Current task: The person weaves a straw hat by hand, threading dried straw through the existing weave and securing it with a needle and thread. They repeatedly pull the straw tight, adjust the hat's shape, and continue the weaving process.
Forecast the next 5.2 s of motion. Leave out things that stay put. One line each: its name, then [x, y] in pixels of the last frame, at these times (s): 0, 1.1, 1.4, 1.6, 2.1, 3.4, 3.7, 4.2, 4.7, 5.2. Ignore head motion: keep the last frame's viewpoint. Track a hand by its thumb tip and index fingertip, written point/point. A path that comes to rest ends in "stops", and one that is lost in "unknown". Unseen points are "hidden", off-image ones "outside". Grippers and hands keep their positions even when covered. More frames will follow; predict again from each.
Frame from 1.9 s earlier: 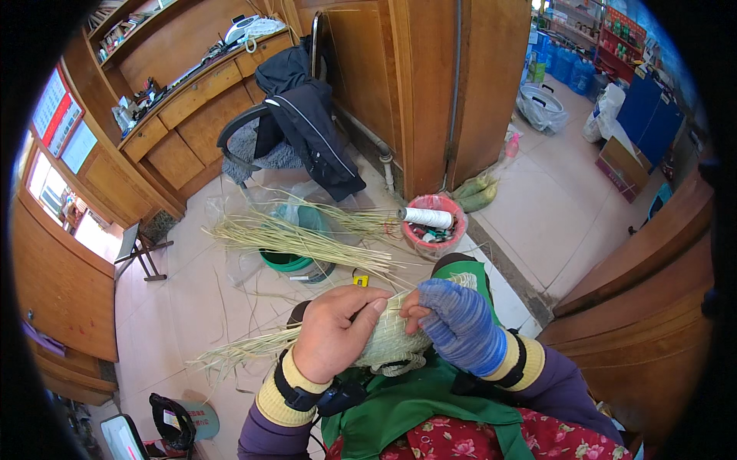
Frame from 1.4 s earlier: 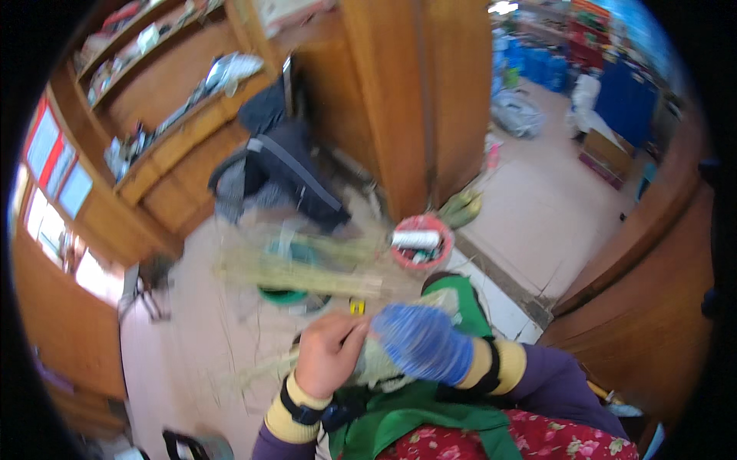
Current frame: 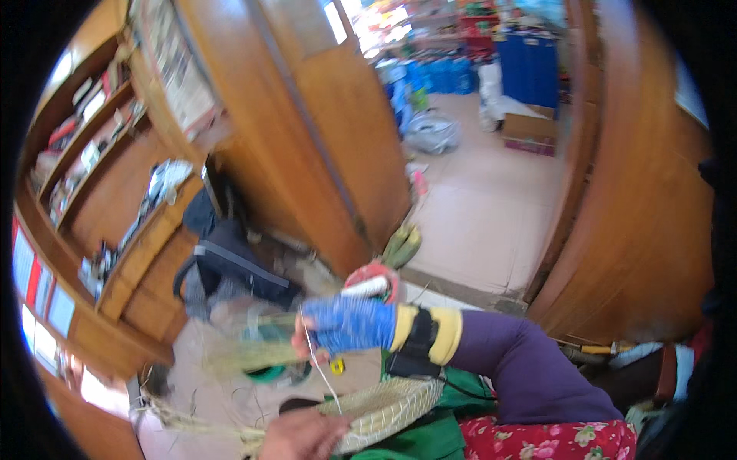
woven straw hat: [374, 414] [325, 387] [319, 396] [317, 397] [322, 391] [318, 396] [321, 398] [335, 404] [336, 413] [326, 395]
needle with white thread: [309, 343] [304, 343] [263, 340] [265, 330] [286, 309] [310, 377] [308, 378] [356, 408] [302, 310] [309, 356]
left hand: [345, 432]/[350, 421] [297, 378]/[296, 371] [294, 381]/[292, 379] [293, 383]/[295, 380] [294, 381]/[295, 372] [303, 379]/[303, 372] [306, 383]/[305, 372] [342, 435]/[347, 410] [321, 419]/[325, 405] [300, 393]/[302, 385]
right hand: [313, 324]/[310, 334] [303, 338]/[306, 346] [265, 341]/[272, 352] [264, 333]/[268, 340] [301, 329]/[291, 319] [321, 379]/[311, 371] [316, 383]/[307, 372] [371, 402]/[356, 402] [318, 310]/[314, 319] [322, 343]/[315, 352]

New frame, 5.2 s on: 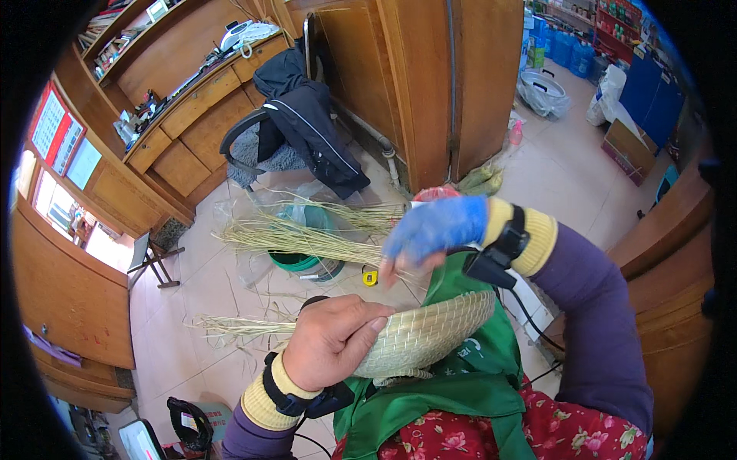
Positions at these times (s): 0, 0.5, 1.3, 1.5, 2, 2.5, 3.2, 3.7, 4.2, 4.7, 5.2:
woven straw hat: [415, 336] [412, 331] [396, 337] [406, 349] [395, 338] [393, 343] [391, 347] [407, 360] [414, 371] [417, 347] [416, 331]
needle with white thread: [394, 274] [407, 280] [355, 267] [331, 261] [410, 296] [398, 320] [391, 318] [413, 293] [434, 268] [511, 166] [416, 288]
left hand: [380, 324]/[386, 313] [381, 312]/[387, 301] [371, 315]/[373, 303] [381, 330]/[383, 317] [378, 310]/[382, 298] [377, 317]/[381, 305] [380, 317]/[386, 305] [391, 348]/[403, 329] [420, 406]/[448, 389] [381, 337]/[390, 324] [387, 322]/[391, 310]
right hand: [421, 264]/[400, 270] [409, 275]/[410, 280] [345, 256]/[341, 266] [380, 329]/[353, 323] [446, 322]/[429, 307] [426, 334]/[413, 313] [407, 336]/[394, 319] [427, 335]/[416, 318] [437, 231]/[431, 242] [501, 147]/[503, 154] [421, 287]/[415, 293]

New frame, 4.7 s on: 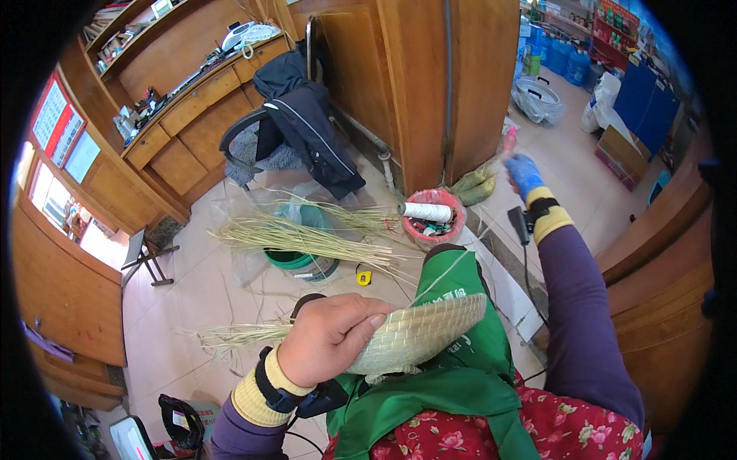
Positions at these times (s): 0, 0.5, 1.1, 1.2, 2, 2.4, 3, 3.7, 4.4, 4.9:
woven straw hat: [412, 333] [411, 318] [403, 311] [404, 311] [402, 317] [404, 331] [391, 326] [400, 314] [382, 332] [378, 332]
needle with white thread: [503, 167] [410, 278] [413, 267] [405, 237] [367, 231] [390, 217] [378, 227] [409, 205] [385, 305] [383, 305]
left hand: [376, 323]/[385, 310] [383, 308]/[387, 297] [363, 303]/[376, 283] [368, 302]/[380, 280] [386, 317]/[386, 287] [395, 331]/[390, 302] [362, 300]/[364, 295] [366, 298]/[370, 283] [367, 306]/[374, 293] [366, 305]/[372, 293]
right hand: [493, 149]/[496, 156] [415, 277]/[409, 284] [411, 259]/[415, 268] [407, 237]/[400, 252] [369, 223]/[368, 246] [395, 199]/[391, 225] [382, 209]/[380, 226] [419, 210]/[416, 196] [407, 321]/[395, 303] [406, 315]/[393, 302]

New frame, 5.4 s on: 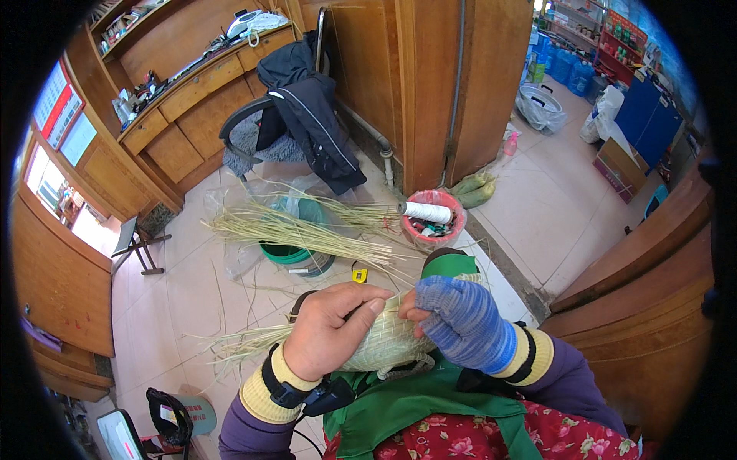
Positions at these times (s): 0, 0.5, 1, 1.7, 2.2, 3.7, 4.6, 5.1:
woven straw hat: [391, 333] [391, 337] [396, 343] [417, 358] [425, 325] [408, 327] [413, 329] [412, 331]
needle with white thread: [395, 308] [396, 308] [399, 312] [425, 259] [498, 136] [388, 225] [388, 261] [371, 273]
left hand: [378, 307]/[384, 296] [379, 307]/[386, 294] [388, 310]/[391, 298] [427, 407]/[459, 389] [389, 308]/[395, 297] [385, 301]/[388, 294] [390, 306]/[387, 286] [391, 302]/[391, 291]
right hand: [415, 322]/[403, 307] [401, 325]/[397, 306] [402, 324]/[400, 311] [423, 243]/[416, 249] [486, 135]/[484, 135] [385, 206]/[386, 231] [396, 250]/[387, 264] [375, 266]/[356, 260]

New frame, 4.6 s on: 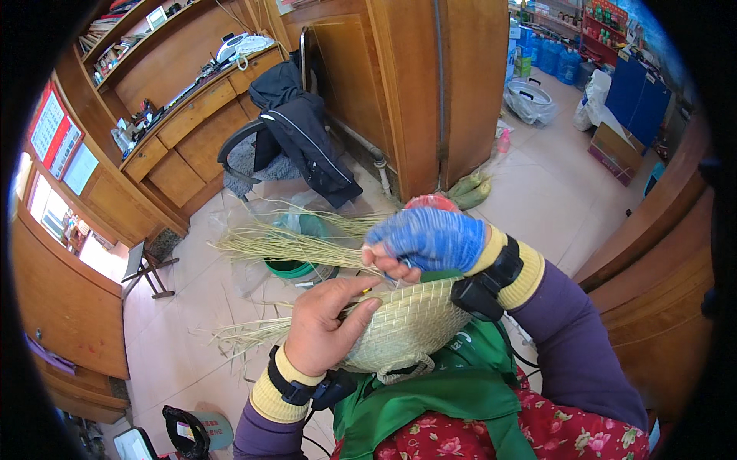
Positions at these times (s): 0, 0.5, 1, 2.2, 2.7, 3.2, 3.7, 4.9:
woven straw hat: [403, 327] [402, 329] [391, 329] [386, 334] [405, 348] [421, 349] [416, 319] [401, 327]
needle with white thread: [374, 264] [355, 276] [390, 289] [389, 308] [409, 357] [405, 217] [391, 291] [346, 259]
left hand: [379, 306]/[375, 288] [380, 302]/[380, 292] [373, 303]/[377, 292] [376, 311]/[377, 300] [402, 387]/[430, 363] [392, 344]/[401, 332] [382, 308]/[385, 298] [376, 304]/[374, 299]
right hand: [379, 254]/[374, 267] [358, 269]/[341, 265] [430, 308]/[415, 296] [401, 322]/[393, 309] [433, 360]/[416, 361] [424, 225]/[413, 234] [412, 284]/[401, 296] [341, 241]/[355, 258]

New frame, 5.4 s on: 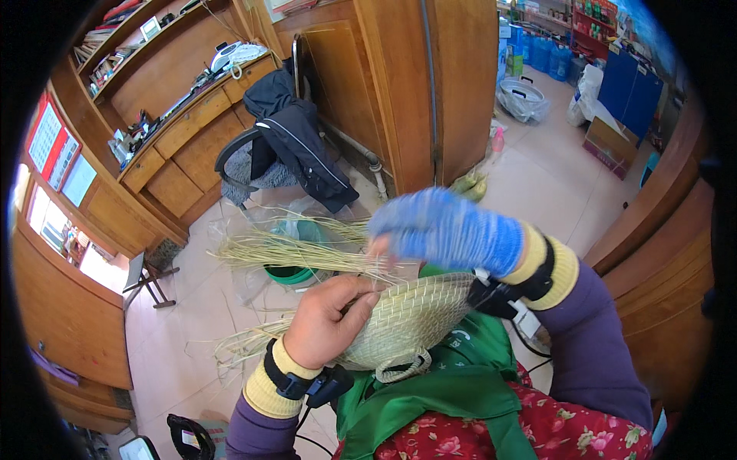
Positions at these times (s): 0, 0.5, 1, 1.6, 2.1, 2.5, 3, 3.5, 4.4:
woven straw hat: [401, 322] [388, 331] [385, 331] [384, 335] [407, 341] [398, 349] [414, 332] [410, 310] [389, 331]
needle with white thread: [378, 262] [402, 303] [391, 306] [386, 309] [427, 236] [448, 194] [465, 157] [405, 281] [366, 269]
right hand: [383, 247]/[387, 242] [412, 310]/[401, 296] [414, 309]/[400, 294] [397, 318]/[387, 303] [422, 317]/[411, 294] [434, 341]/[420, 339] [453, 147]/[454, 153] [401, 282]/[408, 290] [378, 285]/[373, 268]

